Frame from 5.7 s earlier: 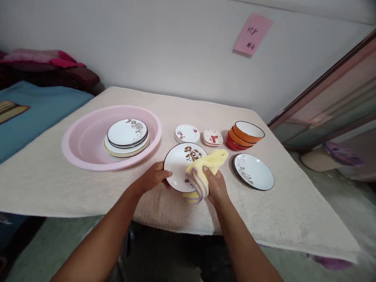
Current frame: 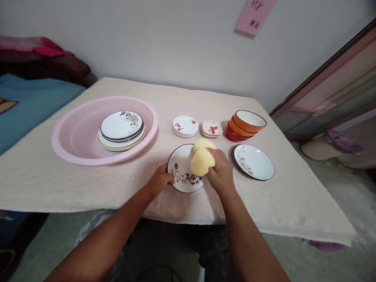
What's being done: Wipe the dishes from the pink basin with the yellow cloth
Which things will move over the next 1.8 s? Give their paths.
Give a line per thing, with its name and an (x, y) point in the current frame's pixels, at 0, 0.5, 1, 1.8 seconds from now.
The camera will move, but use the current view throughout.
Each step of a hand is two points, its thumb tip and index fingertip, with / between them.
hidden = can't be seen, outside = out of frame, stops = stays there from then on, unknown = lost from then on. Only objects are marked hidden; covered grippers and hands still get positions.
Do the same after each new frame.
white plate with brown flowers: (187, 168) (203, 189) (197, 178) (190, 152)
yellow cloth with purple trim: (202, 157) (210, 152) (218, 146) (203, 168)
left hand: (175, 182)/(182, 170) (186, 174)/(193, 174) (180, 164)/(188, 168) (182, 162)/(186, 159)

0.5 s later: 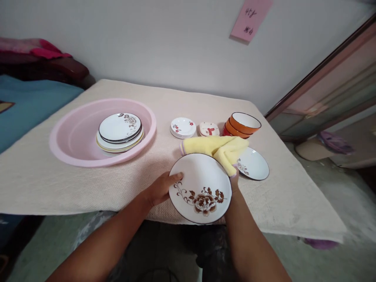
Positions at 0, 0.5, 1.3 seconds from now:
white plate with brown flowers: (200, 189) (194, 178) (187, 153)
yellow cloth with purple trim: (207, 153) (214, 147) (200, 169)
left hand: (184, 174)/(190, 174) (178, 165)/(185, 168) (179, 162)/(184, 160)

